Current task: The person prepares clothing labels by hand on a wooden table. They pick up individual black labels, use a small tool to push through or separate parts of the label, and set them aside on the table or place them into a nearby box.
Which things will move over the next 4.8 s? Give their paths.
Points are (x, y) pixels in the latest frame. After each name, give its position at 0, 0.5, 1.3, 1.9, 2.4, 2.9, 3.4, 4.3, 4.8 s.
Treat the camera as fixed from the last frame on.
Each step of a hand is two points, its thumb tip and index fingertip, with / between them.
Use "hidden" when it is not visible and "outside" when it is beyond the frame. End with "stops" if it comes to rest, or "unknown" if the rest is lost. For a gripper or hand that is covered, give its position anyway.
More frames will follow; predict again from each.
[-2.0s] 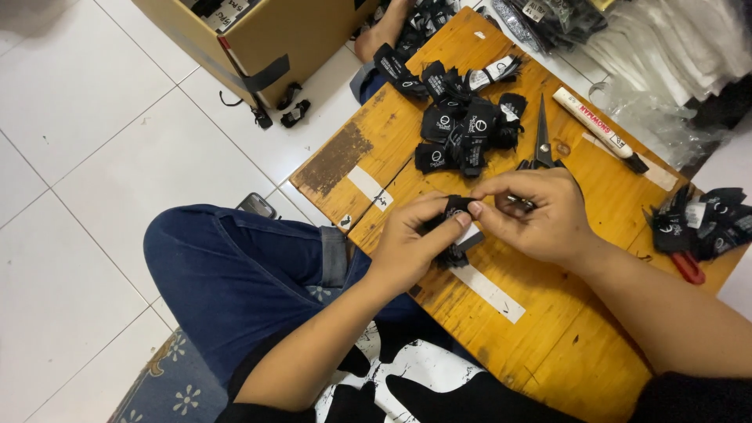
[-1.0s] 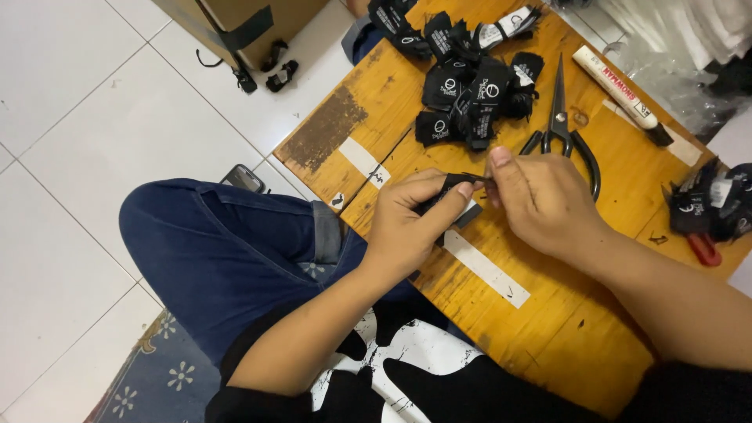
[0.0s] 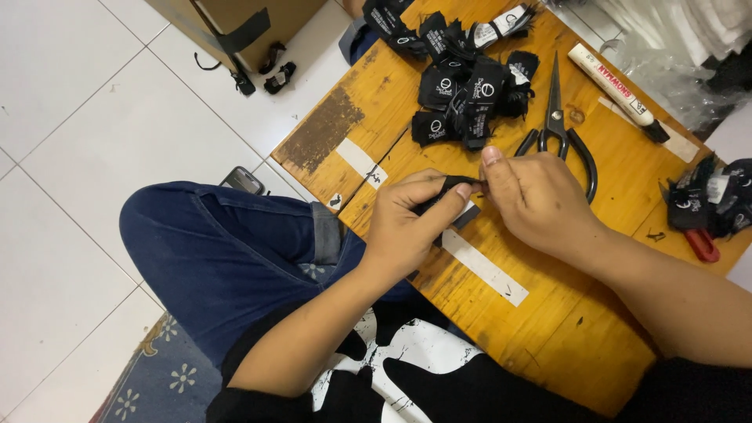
small black thread snips: (484, 184) (484, 183) (482, 186) (480, 188) (483, 188) (481, 190) (501, 168) (514, 182) (519, 178)
left hand: (465, 188)/(474, 188) (466, 188)/(475, 189) (473, 195)/(480, 197) (472, 195)/(481, 199) (476, 197)/(481, 202) (476, 200)/(482, 203) (478, 194)/(483, 203) (434, 171)/(462, 189) (445, 185)/(471, 183)
right hand: (496, 143)/(511, 212) (495, 143)/(516, 212) (492, 151)/(519, 217) (490, 148)/(516, 215) (493, 153)/(517, 217) (489, 154)/(506, 216) (513, 126)/(496, 194) (469, 186)/(469, 177) (467, 189)/(465, 174)

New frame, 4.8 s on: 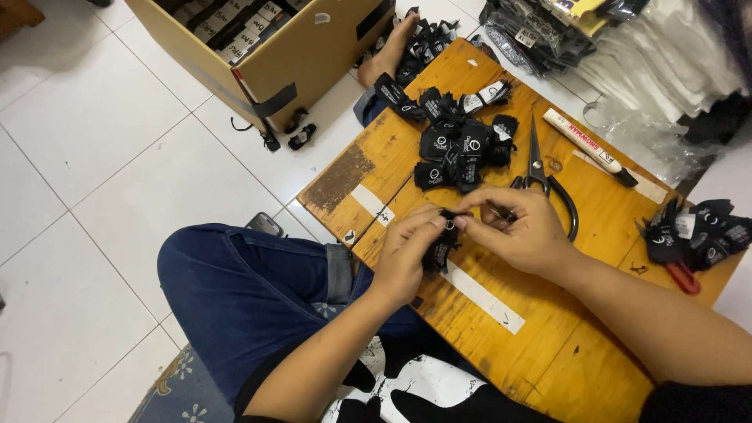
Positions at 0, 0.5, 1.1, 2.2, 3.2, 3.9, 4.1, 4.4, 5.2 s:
small black thread snips: (502, 213) (503, 257) (510, 210) (489, 208) (507, 215) (488, 209) (479, 213) (478, 219) (474, 220)
left hand: (442, 219)/(463, 217) (452, 230)/(439, 176) (438, 210)/(449, 194) (460, 225)/(464, 227) (472, 243)/(463, 226) (460, 226)/(460, 230) stops
right hand: (460, 222)/(458, 211) (456, 263)/(456, 260) (466, 216)/(469, 212) (499, 166)/(496, 226) (466, 227)/(465, 220) (491, 171)/(495, 230) (481, 184)/(516, 237) (480, 192)/(517, 238) (480, 186)/(512, 240)

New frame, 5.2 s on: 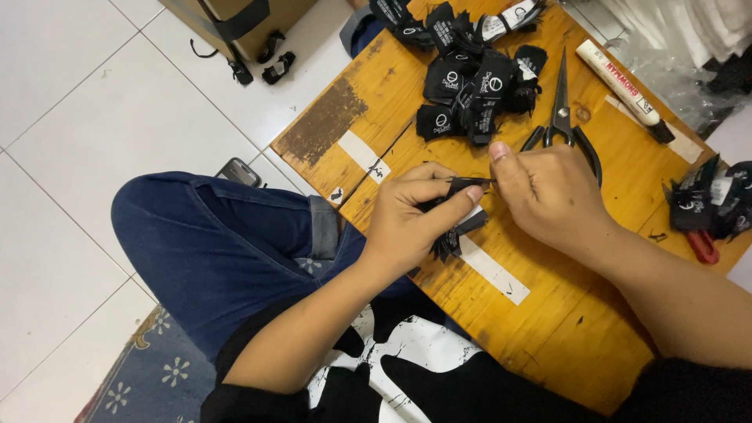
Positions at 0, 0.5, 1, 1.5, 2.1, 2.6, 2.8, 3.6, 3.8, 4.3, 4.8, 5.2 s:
bundle of black and white clothing labels: (461, 217) (463, 218) (465, 222) (465, 224) (466, 224) (465, 225) (464, 222) (456, 211) (458, 212) (450, 199) (459, 201) (460, 203)
small black thread snips: (490, 182) (492, 181) (487, 187) (486, 189) (486, 190) (487, 188) (525, 161) (531, 175) (532, 174) (523, 224) (535, 170) (536, 170)
left hand: (478, 194)/(477, 199) (481, 193)/(479, 198) (484, 202)/(485, 204) (485, 203)/(485, 207) (486, 203)/(487, 205) (485, 204)/(485, 207) (484, 202)/(483, 201) (474, 183)/(480, 168) (470, 182)/(477, 172) (454, 189)/(457, 131) (470, 195)/(456, 146) (462, 182)/(453, 144)
right hand: (504, 139)/(534, 207) (505, 145)/(536, 210) (498, 147)/(527, 214) (498, 145)/(522, 214) (499, 149)/(515, 211) (500, 144)/(522, 214) (546, 115)/(504, 178) (477, 182)/(477, 172) (474, 184)/(474, 176) (476, 233)/(469, 231) (477, 188)/(478, 176) (480, 183)/(481, 177)

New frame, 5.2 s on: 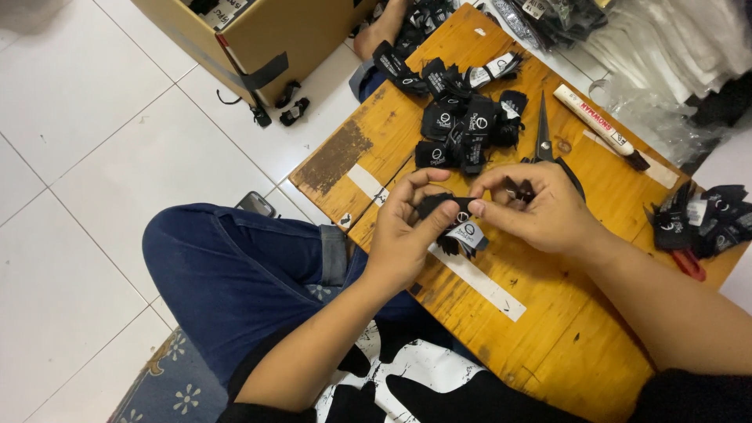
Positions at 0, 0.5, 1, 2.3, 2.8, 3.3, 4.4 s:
small black thread snips: (518, 194) (520, 201) (519, 202) (514, 167) (479, 192) (476, 203) (481, 200)
left hand: (455, 205)/(446, 174) (475, 228)/(473, 205) (465, 222)/(476, 228) (463, 217)/(460, 240) (458, 206)/(467, 213) (454, 206)/(445, 229) (455, 200)/(465, 209)
right hand: (471, 206)/(471, 201) (473, 207)/(476, 203) (474, 208)/(476, 204) (506, 161)/(484, 184) (485, 184)/(494, 215) (488, 178)/(505, 216) (494, 166)/(502, 221)

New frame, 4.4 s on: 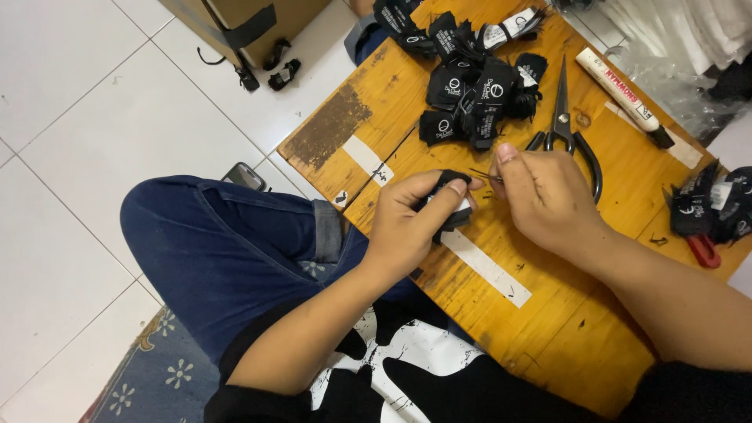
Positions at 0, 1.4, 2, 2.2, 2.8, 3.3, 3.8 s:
small black thread snips: (493, 179) (503, 180) stops
left hand: (466, 179)/(476, 189) (464, 180)/(466, 171) (467, 179)/(468, 172) (467, 179)/(467, 174) (470, 186)/(472, 184) (467, 183)/(476, 192) (465, 184)/(477, 194)
right hand: (510, 140)/(514, 202) (479, 169)/(470, 162) (478, 168)/(461, 162) (478, 165)/(459, 161) (478, 173)/(465, 166) (479, 166)/(464, 176) (479, 174)/(465, 180)

